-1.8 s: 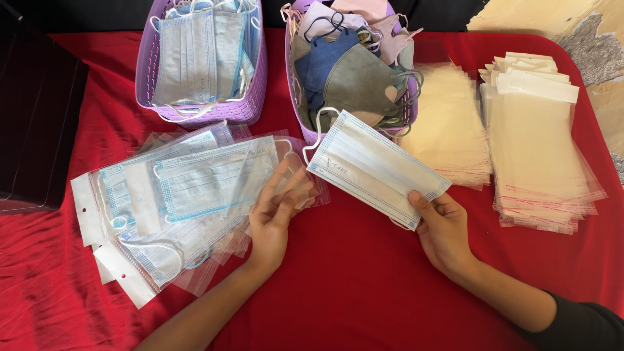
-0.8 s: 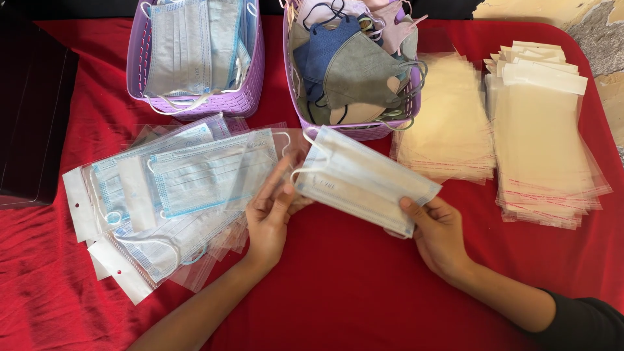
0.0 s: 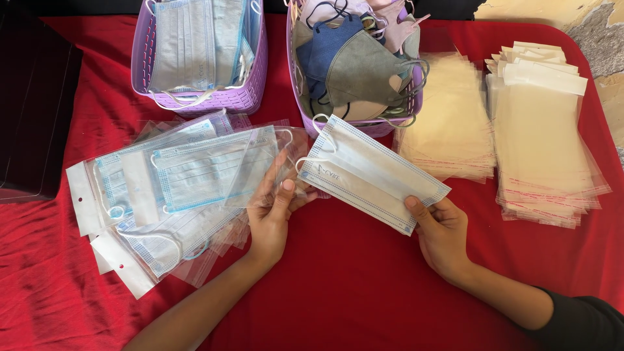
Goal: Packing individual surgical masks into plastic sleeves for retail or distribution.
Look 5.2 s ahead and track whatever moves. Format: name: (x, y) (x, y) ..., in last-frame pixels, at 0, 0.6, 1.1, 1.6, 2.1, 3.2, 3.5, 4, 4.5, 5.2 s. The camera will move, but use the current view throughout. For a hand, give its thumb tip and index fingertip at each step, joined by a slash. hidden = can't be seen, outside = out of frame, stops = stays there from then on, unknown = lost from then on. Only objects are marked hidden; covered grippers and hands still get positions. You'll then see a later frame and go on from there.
pale blue-white surgical mask: (372, 175) (374, 175) (378, 173) (376, 170) (358, 184) (353, 186) (347, 202) (348, 194) (342, 200) (206, 159)
clear plastic sleeve with white header: (273, 168) (276, 168) (270, 165) (275, 166) (278, 168) (329, 179) (327, 198) (332, 190) (328, 196) (195, 165)
left hand: (287, 181)/(280, 150) (288, 181)/(284, 150) (266, 181)/(268, 150) (266, 183)/(280, 151) (278, 185)/(271, 147) (316, 195)/(326, 191) (358, 241)/(360, 222) (344, 234)/(356, 216) (355, 250)/(370, 239) (223, 188)/(222, 169)
right hand: (410, 194)/(409, 181) (411, 194)/(411, 180) (419, 191)/(421, 177) (413, 185)/(411, 175) (393, 199)/(388, 185) (396, 201)/(393, 183) (388, 210)/(387, 191) (392, 208)/(390, 193) (388, 211)/(376, 198) (352, 278)/(331, 245)

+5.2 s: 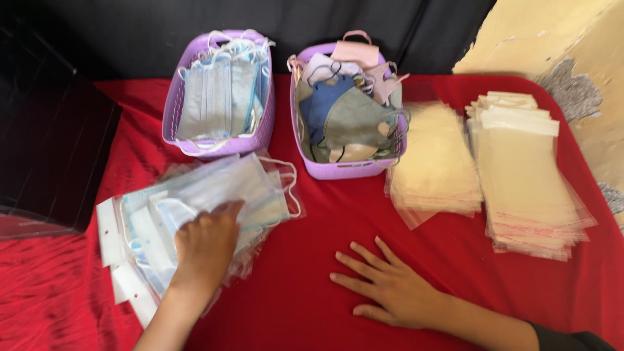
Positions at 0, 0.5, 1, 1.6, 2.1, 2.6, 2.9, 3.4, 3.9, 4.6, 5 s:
light blue surgical mask: (206, 98) (206, 98) (210, 94) (202, 73) (359, 243) (346, 236) (349, 240) (368, 258) (376, 264) (360, 246) (356, 253)
clear plastic sleeve with white header: (524, 174) (524, 174) (524, 174) (524, 174) (524, 174) (524, 174) (523, 177) (462, 189) (355, 241) (305, 197) (282, 200)
left hand: (234, 223)/(234, 205) (251, 210)/(242, 199) (238, 99)/(221, 109) (200, 81)/(195, 83) (320, 247)/(330, 229) (307, 238)/(308, 230) (304, 239)/(314, 224) (333, 248)/(344, 250) (348, 259)/(359, 252) (286, 215)/(301, 198) (300, 218)/(304, 203)
right hand: (354, 310)/(332, 277) (353, 304)/(332, 273) (352, 291)/(329, 270) (353, 306)/(331, 273) (361, 293)/(354, 281) (525, 165)/(511, 157) (513, 194)/(504, 179) (495, 194)/(472, 182) (368, 286)/(357, 276) (397, 233)/(393, 224) (385, 245)/(385, 227)

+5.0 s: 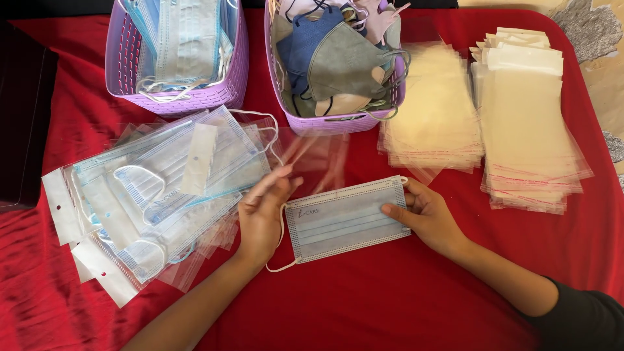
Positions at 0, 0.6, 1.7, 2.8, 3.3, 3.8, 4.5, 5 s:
light blue surgical mask: (348, 218) (350, 227) (436, 134) (405, 167) (391, 172) (389, 179) stops
clear plastic sleeve with white header: (263, 164) (250, 163) (246, 172) (248, 176) (249, 177) (249, 176) (267, 171) (279, 159)
left hand: (285, 184)/(289, 166) (284, 182)/(289, 173) (288, 186)/(291, 165) (291, 188)/(296, 169) (289, 189)/(294, 170) (282, 183)/(292, 175) (318, 201)/(320, 177) (327, 214)/(325, 195)
right hand: (379, 209)/(378, 189) (385, 213)/(378, 199) (484, 146)/(492, 134) (458, 180)/(458, 167) (439, 187)/(440, 174) (429, 180)/(431, 165) (423, 175)/(422, 170) (434, 178)/(433, 168)

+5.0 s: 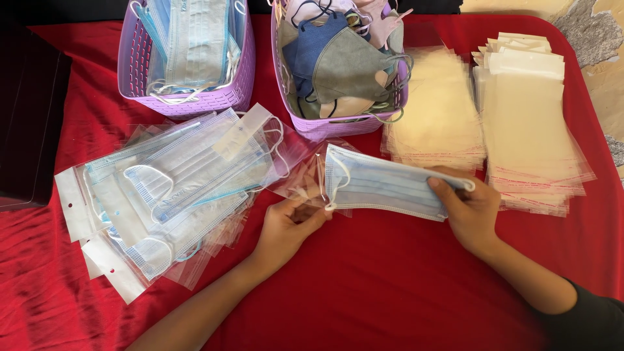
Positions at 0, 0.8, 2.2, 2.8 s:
light blue surgical mask: (390, 184) (382, 194) (358, 202) (317, 184)
clear plastic sleeve with white header: (283, 161) (278, 161) (278, 170) (307, 179)
left hand: (330, 215)/(328, 197) (309, 200)/(308, 183) (294, 190)/(296, 153) (342, 225)/(345, 192)
right hand: (435, 180)/(434, 170) (425, 191)/(422, 177) (394, 206)/(383, 202) (358, 186)/(352, 180)

